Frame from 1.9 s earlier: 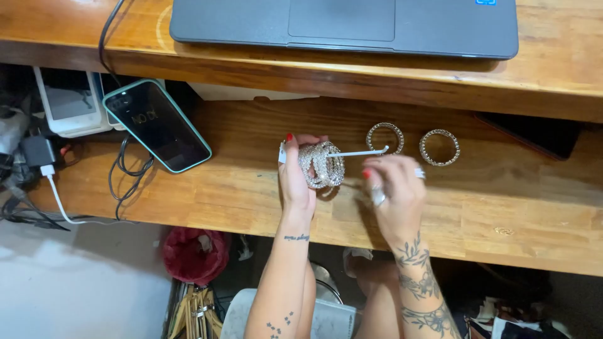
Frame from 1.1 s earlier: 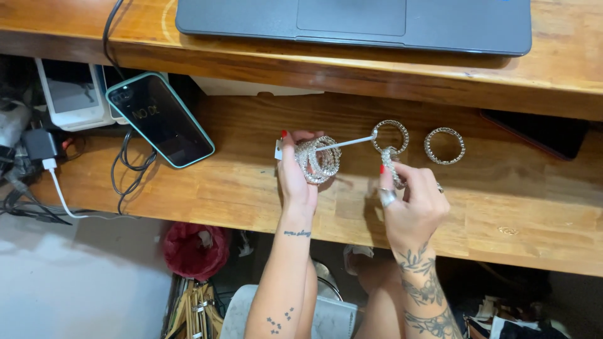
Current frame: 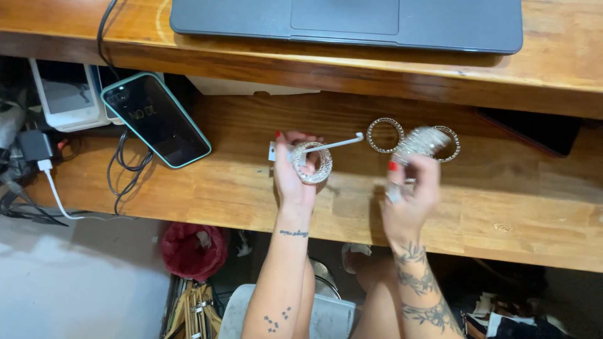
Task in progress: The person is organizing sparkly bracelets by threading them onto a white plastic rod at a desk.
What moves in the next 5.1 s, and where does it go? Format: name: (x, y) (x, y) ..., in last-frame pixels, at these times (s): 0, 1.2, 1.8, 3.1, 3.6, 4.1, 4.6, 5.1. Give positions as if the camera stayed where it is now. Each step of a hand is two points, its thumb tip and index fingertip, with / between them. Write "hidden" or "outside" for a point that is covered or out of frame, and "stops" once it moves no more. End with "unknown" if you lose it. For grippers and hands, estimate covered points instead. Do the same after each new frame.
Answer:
white plastic display rod: (322, 147) (299, 143) (346, 159) (303, 143) (335, 155) (334, 155) (343, 155) (332, 151)
sparkly rhinestone bracelet: (412, 163) (412, 163) (412, 163) (412, 163) (412, 163) (407, 162) (387, 157) (318, 159)
sparkly rhinestone bracelet: (419, 147) (353, 127) stops
sparkly rhinestone bracelet: (313, 162) (357, 176) (368, 166) (373, 166) (384, 151) (309, 162) (314, 162) (309, 162)
sparkly rhinestone bracelet: hidden (298, 161) (328, 169) (331, 158) stops
left hand: (275, 133)/(300, 136) (263, 138)/(284, 137) (303, 135)/(330, 138) (254, 141)/(276, 141) (290, 134)/(316, 138) (278, 133)/(308, 126) (287, 122)/(316, 123) (274, 136)/(308, 125)
right hand: (398, 158)/(403, 155) (349, 187)/(356, 185) (323, 189)/(318, 181) (356, 181)/(365, 178) (370, 179)/(378, 169) (389, 172)/(400, 150) (375, 181)/(424, 172) (404, 167)/(421, 144)

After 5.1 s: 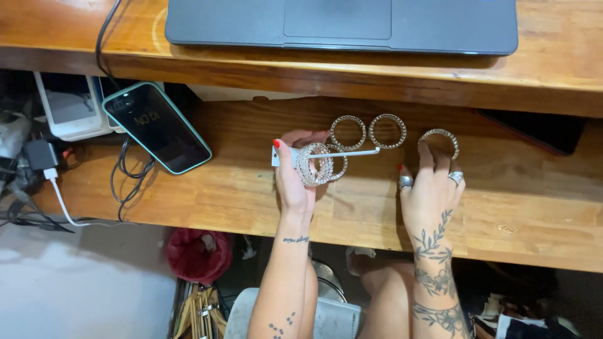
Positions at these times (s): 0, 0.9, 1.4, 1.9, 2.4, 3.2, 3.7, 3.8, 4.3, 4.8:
white plastic display rod: (332, 155) (340, 158) (338, 155) (322, 158) (311, 151) (320, 150) (324, 144) (327, 147) (340, 162) (347, 161)
sparkly rhinestone bracelet: (438, 147) (327, 164) (324, 165) hidden hidden hidden hidden hidden hidden hidden
sparkly rhinestone bracelet: (387, 131) (387, 131) (422, 147) (320, 168) (312, 164) hidden hidden hidden hidden hidden
sparkly rhinestone bracelet: (348, 133) (348, 133) (348, 133) (348, 133) (348, 133) (348, 133) (413, 136) (361, 145) (343, 163) (425, 171)
sparkly rhinestone bracelet: (330, 163) (330, 163) (330, 163) (330, 163) (352, 147) (332, 159) (330, 155) (332, 157) (339, 161) (345, 166)
left hand: (273, 141)/(308, 130) (279, 139)/(317, 133) (277, 140)/(313, 134) (261, 144)/(299, 136) (253, 145)/(286, 139) (271, 140)/(301, 129) (268, 141)/(298, 129) (272, 139)/(302, 129) (273, 142)/(309, 134) (289, 137)/(324, 135)
right hand: (405, 170)/(422, 146) (381, 160)/(390, 137) (412, 171)/(420, 168) (354, 167)/(358, 146) (356, 165)/(358, 161) (356, 159)/(350, 131) (407, 155)/(410, 150) (382, 165)/(373, 151) (321, 172)/(349, 131) (451, 163)/(451, 150)

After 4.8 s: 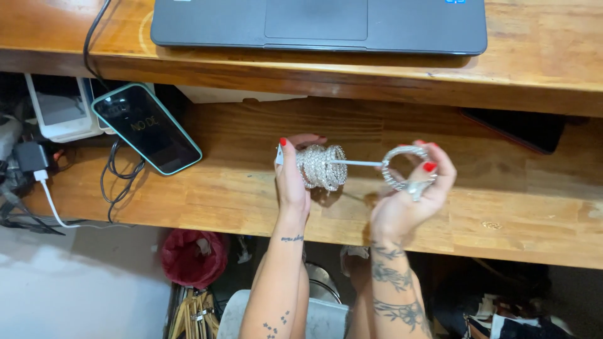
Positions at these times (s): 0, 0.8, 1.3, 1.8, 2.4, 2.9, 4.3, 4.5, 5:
white plastic display rod: (337, 161) (339, 160) (331, 154) (331, 157) (328, 156) (310, 150) (289, 149) (312, 161) (278, 142)
sparkly rhinestone bracelet: hidden hidden (324, 163) (327, 166) (408, 159) (357, 138) stops
sparkly rhinestone bracelet: hidden hidden hidden hidden hidden hidden (285, 164) (295, 166) (316, 187)
sparkly rhinestone bracelet: (408, 169) (433, 166) stops
sparkly rhinestone bracelet: (334, 166) (335, 166) (424, 157) (400, 153) stops
left hand: (280, 139)/(314, 136) (278, 139)/(313, 139) (273, 139)/(306, 138) (274, 139)/(308, 138) (273, 138)/(305, 138) (258, 140)/(287, 139) (237, 149)/(267, 145) (253, 145)/(285, 144) (233, 157)/(258, 149)
right hand: (436, 162)/(437, 149) (336, 173)/(359, 136) (418, 166)/(443, 141) (325, 183)/(349, 140) (413, 153)/(406, 152) (376, 158)/(376, 143) (302, 185)/(302, 166) (297, 187)/(295, 181) (309, 196)/(312, 194)

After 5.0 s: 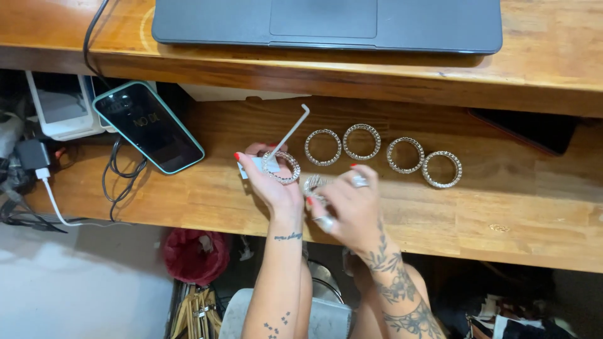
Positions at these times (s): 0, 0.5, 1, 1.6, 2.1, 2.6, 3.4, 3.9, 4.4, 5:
white plastic display rod: (281, 142) (314, 149) (312, 145) (318, 138) (339, 150) (351, 159) (326, 153) (338, 160) (309, 152) (316, 152)
sparkly rhinestone bracelet: (362, 141) (362, 141) (362, 141) (362, 141) (362, 141) (362, 141) (362, 141) (362, 141) (362, 141) (381, 149)
sparkly rhinestone bracelet: (318, 188) (312, 157) stops
sparkly rhinestone bracelet: (442, 169) (442, 169) (442, 169) (442, 169) (442, 169) (442, 169) (437, 164) (322, 169) (297, 166) (297, 164)
sparkly rhinestone bracelet: (282, 167) (300, 168) (417, 174) (348, 174) stops
sparkly rhinestone bracelet: (405, 155) (405, 155) (405, 155) (405, 155) (433, 142) (380, 154) (309, 164) (312, 163) (293, 164) hidden
left hand: (234, 157)/(260, 149) (259, 144)/(288, 136) (260, 144)/(279, 141) (275, 139)/(286, 139) (292, 138)/(303, 138) (311, 131)/(322, 129) (281, 137)/(301, 134) (286, 134)/(306, 125) (261, 142)/(282, 138) (265, 139)/(289, 134)
right hand: (311, 197)/(315, 195) (307, 185)/(304, 178) (385, 183)/(398, 178) (384, 162)/(386, 160) (420, 156)/(427, 155) (368, 175)/(375, 171) (419, 169)/(425, 154) (341, 188)/(361, 174) (353, 158)/(355, 146) (393, 141)/(402, 140)

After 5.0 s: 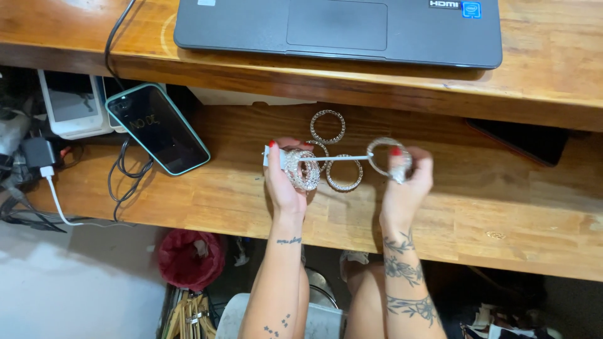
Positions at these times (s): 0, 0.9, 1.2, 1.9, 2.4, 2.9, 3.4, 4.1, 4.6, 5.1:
white plastic display rod: (320, 159) (309, 156) (314, 158) (290, 152) (306, 158) (321, 159) (312, 155) (308, 153) (316, 152) (341, 162)
sparkly rhinestone bracelet: (328, 126) (328, 126) (328, 126) (328, 126) (328, 126) (328, 126) (328, 126) (328, 126) (395, 137) (351, 164)
sparkly rhinestone bracelet: (387, 157) (305, 168) (310, 171) hidden hidden hidden hidden hidden hidden hidden
sparkly rhinestone bracelet: (314, 157) (314, 157) (314, 157) (314, 157) (394, 149) (337, 159) (359, 164) (312, 158) (317, 157) (329, 164)
sparkly rhinestone bracelet: (344, 173) (348, 175) (369, 161) (295, 164) (303, 166) (320, 169) (309, 167) hidden hidden hidden
left hand: (271, 145)/(294, 141) (262, 147)/(285, 142) (264, 148)/(288, 144) (239, 149)/(260, 144) (253, 146)/(277, 148) (272, 143)/(296, 151) (258, 146)/(282, 147) (255, 147)/(277, 146) (260, 143)/(285, 144) (284, 142)/(312, 149)
right hand: (396, 151)/(404, 149) (335, 189)/(350, 167) (366, 173)/(369, 169) (314, 180)/(318, 157) (391, 164)/(397, 162) (333, 176)/(331, 161) (349, 177)/(343, 163) (360, 154)/(365, 132) (395, 150)/(400, 150) (340, 159)/(364, 128)

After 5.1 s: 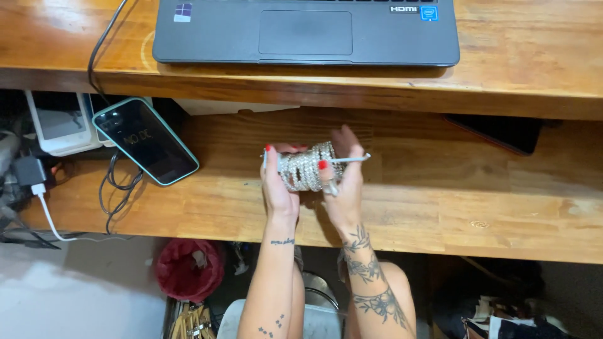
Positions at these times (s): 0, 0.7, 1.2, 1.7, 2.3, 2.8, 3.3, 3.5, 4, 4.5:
white plastic display rod: (322, 161) (337, 168) (335, 163) (319, 165) (309, 161) (318, 173) (280, 160) (284, 161) (306, 170) (289, 159)
sparkly rhinestone bracelet: (330, 162) (393, 162) (399, 162) stops
sparkly rhinestone bracelet: hidden hidden hidden hidden hidden hidden (288, 171) (290, 171) (301, 176) (365, 159)
sparkly rhinestone bracelet: (312, 164) (330, 173) (329, 164) (339, 168) (364, 152) stops
sparkly rhinestone bracelet: hidden hidden hidden hidden (307, 166) (321, 171) (348, 161) (310, 142) stops
left hand: (266, 145)/(293, 150) (287, 144)/(312, 148) (284, 143)/(311, 153) (274, 142)/(300, 151) (263, 146)/(287, 152) (276, 145)/(300, 154) (242, 148)/(262, 152) (245, 148)/(265, 152) (268, 145)/(287, 151) (247, 144)/(268, 149)
right hand: (318, 158)/(342, 128) (397, 151)/(405, 138) (377, 155)/(402, 128) (323, 166)/(342, 140) (372, 152)/(388, 123) (317, 176)/(326, 145) (353, 156)/(367, 134) (338, 148)/(362, 121) (288, 189)/(297, 147) (349, 164)/(401, 148)

